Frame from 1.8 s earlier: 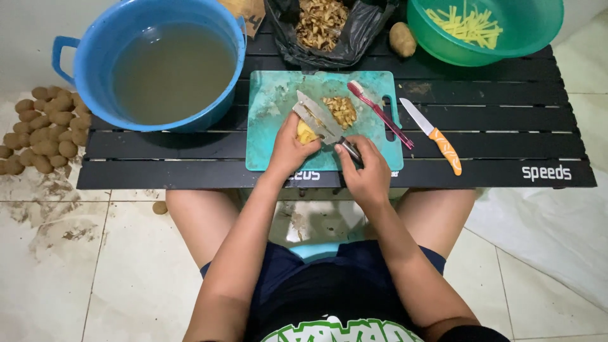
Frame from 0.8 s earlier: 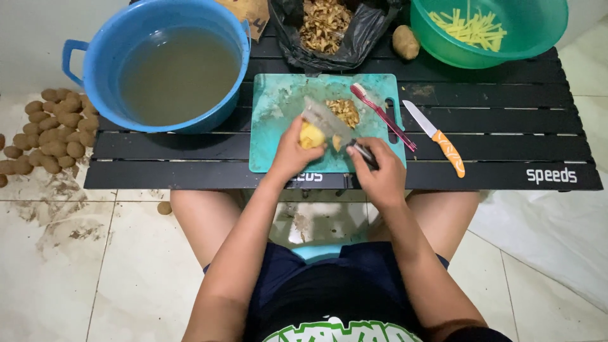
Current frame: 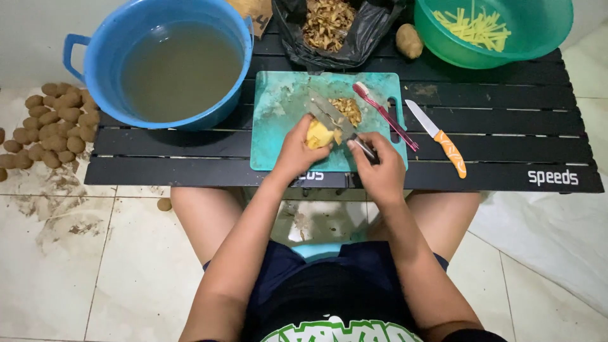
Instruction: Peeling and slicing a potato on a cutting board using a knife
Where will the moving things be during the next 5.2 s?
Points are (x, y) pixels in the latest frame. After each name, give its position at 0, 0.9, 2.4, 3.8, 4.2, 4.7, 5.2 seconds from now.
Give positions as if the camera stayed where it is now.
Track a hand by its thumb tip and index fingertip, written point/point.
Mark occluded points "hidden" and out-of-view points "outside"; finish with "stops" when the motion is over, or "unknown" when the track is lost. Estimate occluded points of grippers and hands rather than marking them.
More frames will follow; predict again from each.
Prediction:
peeled yellow potato: (318, 135) (325, 139) (311, 127) (314, 135) (318, 129) (302, 127) (309, 133)
black-handled peeler knife: (338, 122) (340, 118) (345, 129) (331, 133) (366, 100) (329, 133) (337, 132)
left hand: (331, 151)/(321, 120) (335, 159)/(327, 124) (326, 144)/(304, 105) (327, 148)/(309, 125) (330, 145)/(310, 120) (315, 141)/(296, 115) (324, 146)/(306, 122)
right hand: (351, 144)/(358, 140) (353, 136)/(358, 132) (361, 147)/(365, 144) (348, 153)/(354, 151) (377, 126)/(381, 125) (347, 151)/(352, 147) (349, 146)/(354, 139)

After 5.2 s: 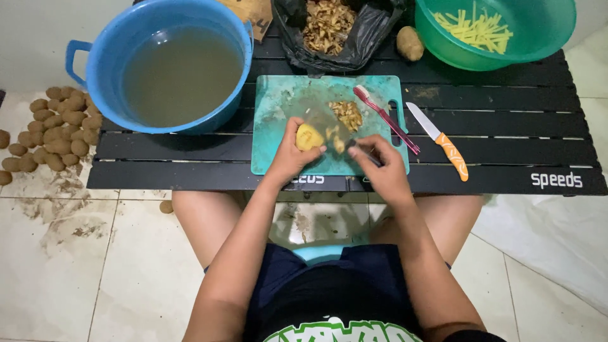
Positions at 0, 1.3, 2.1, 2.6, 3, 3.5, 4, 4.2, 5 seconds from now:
peeled yellow potato: (310, 137) (312, 132) (312, 131) (312, 131) (308, 126) (309, 131) (300, 123) (296, 123) (316, 110)
black-handled peeler knife: (337, 136) (345, 136) (324, 137) (350, 120) (322, 139) (350, 106) (310, 153) (307, 151) (355, 138)
left hand: (324, 150)/(306, 125) (297, 125)/(311, 118) (298, 123)/(312, 124) (299, 123)/(311, 112) (288, 118)/(307, 108) (297, 123)/(310, 111) (284, 118)/(291, 112) (280, 116)/(286, 112) (301, 101)/(314, 95)
right hand: (349, 150)/(354, 143) (362, 156)/(365, 157) (340, 155)/(346, 154) (359, 136)/(368, 135) (339, 157)/(345, 157) (363, 127)/(368, 127) (329, 172)/(333, 171) (327, 169)/(326, 172) (375, 158)/(368, 164)

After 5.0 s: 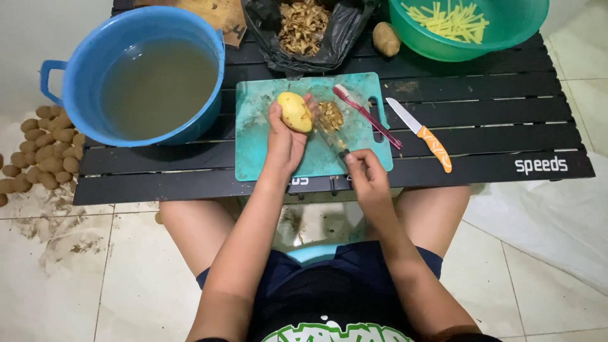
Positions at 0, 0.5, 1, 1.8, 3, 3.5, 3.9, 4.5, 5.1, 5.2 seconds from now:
peeled yellow potato: (295, 112) (297, 115) (298, 117) (292, 125) (299, 123) (290, 127) (291, 129) (292, 131) (295, 136) (300, 141)
black-handled peeler knife: (333, 138) (314, 142) (316, 135) (309, 150) (308, 136) (312, 141) (304, 141) (302, 145) (302, 132) (316, 117)
left hand: (279, 104)/(291, 97) (281, 113)/(298, 108) (278, 115)/(294, 110) (278, 110)/(298, 109) (275, 120)/(294, 110) (270, 116)/(292, 117) (272, 115)/(296, 121) (271, 122)/(294, 120) (274, 121)/(295, 124) (282, 123)/(301, 123)
right hand: (353, 156)/(347, 163) (334, 161)/(339, 161) (334, 152)/(337, 155) (327, 167)/(334, 159) (331, 156)/(336, 155) (332, 156)/(340, 151) (322, 158)/(328, 156) (321, 161)/(330, 158) (321, 150)/(329, 148) (333, 137)/(340, 135)

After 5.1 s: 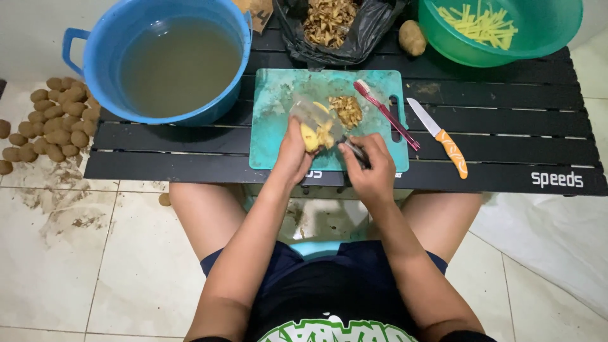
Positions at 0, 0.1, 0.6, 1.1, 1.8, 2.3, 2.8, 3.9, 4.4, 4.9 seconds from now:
peeled yellow potato: (314, 128) (320, 133) (314, 127) (317, 123) (309, 121) (313, 123) (320, 118) (317, 114) (314, 115) (319, 121)
black-handled peeler knife: (324, 124) (340, 110) (343, 130) (365, 110) (322, 143) (326, 140) (336, 141) (335, 133) (331, 131) (356, 101)
left hand: (295, 111)/(316, 116) (304, 114)/(322, 116) (299, 106)/(316, 107) (302, 111)/(313, 107) (297, 101)/(311, 123) (300, 104)/(320, 113) (306, 105)/(324, 121) (303, 99)/(323, 120) (304, 99)/(318, 122) (308, 104)/(328, 122)
right hand: (342, 144)/(350, 143) (356, 132)/(363, 131) (358, 148)/(367, 145) (379, 136)/(385, 136) (341, 164)/(347, 162) (347, 159)/(352, 158) (357, 164)/(363, 163) (353, 155)/(362, 152) (351, 151)/(357, 152) (371, 124)/(378, 126)

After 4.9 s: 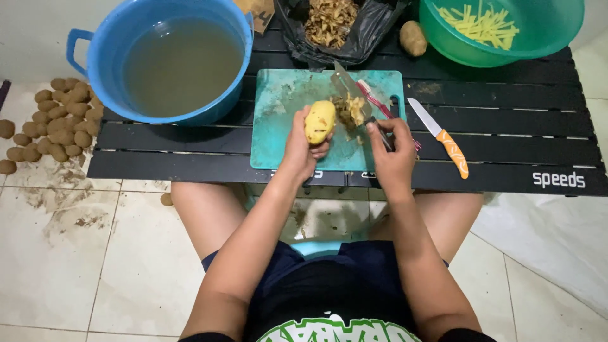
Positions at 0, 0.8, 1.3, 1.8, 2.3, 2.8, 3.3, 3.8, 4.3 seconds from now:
peeled yellow potato: (319, 122) (350, 114) (343, 115) (334, 115) (310, 115) (303, 111) (308, 109) (311, 124) (297, 139)
black-handled peeler knife: (356, 102) (361, 106) (364, 107) (368, 109) (386, 100) (341, 127) (329, 127) (371, 123) (337, 135)
left hand: (308, 105)/(328, 122) (363, 115)/(348, 98) (353, 111)/(340, 99) (341, 108)/(331, 99) (303, 103)/(302, 96) (291, 107)/(289, 105) (301, 109)/(299, 103) (303, 128)/(305, 95) (289, 118)/(309, 97)
right hand: (371, 125)/(378, 126) (376, 136)/(379, 129) (378, 139)/(383, 131) (385, 140)/(388, 133) (397, 137)/(401, 131) (353, 154)/(357, 147) (344, 160)/(347, 150) (378, 153)/(384, 143) (356, 170)/(353, 161)

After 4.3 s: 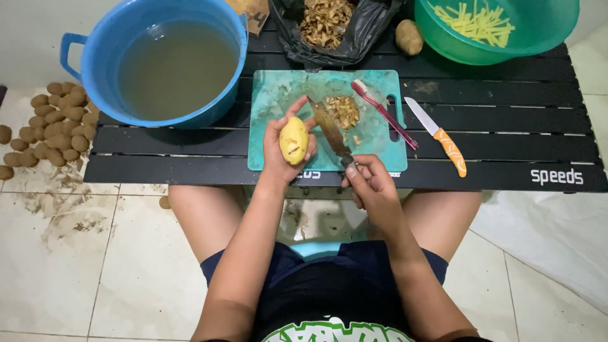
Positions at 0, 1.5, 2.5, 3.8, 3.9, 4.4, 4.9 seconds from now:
peeled yellow potato: (294, 140) (244, 135) (243, 136) (243, 137) (244, 138) (243, 138) (261, 134)
black-handled peeler knife: (333, 135) (296, 141) (352, 129) (364, 131) (373, 120) (386, 104) (380, 97)
left hand: (285, 119)/(305, 98) (226, 118)/(245, 106) (228, 119)/(247, 112) (229, 120)/(247, 112) (229, 120)/(247, 113) (228, 120)/(246, 113) (243, 115)/(258, 107)
right hand: (352, 170)/(350, 161) (306, 160)/(308, 154) (367, 154)/(368, 148) (393, 148)/(388, 133) (399, 142)/(397, 127) (393, 132)/(403, 113) (361, 168)/(362, 158)

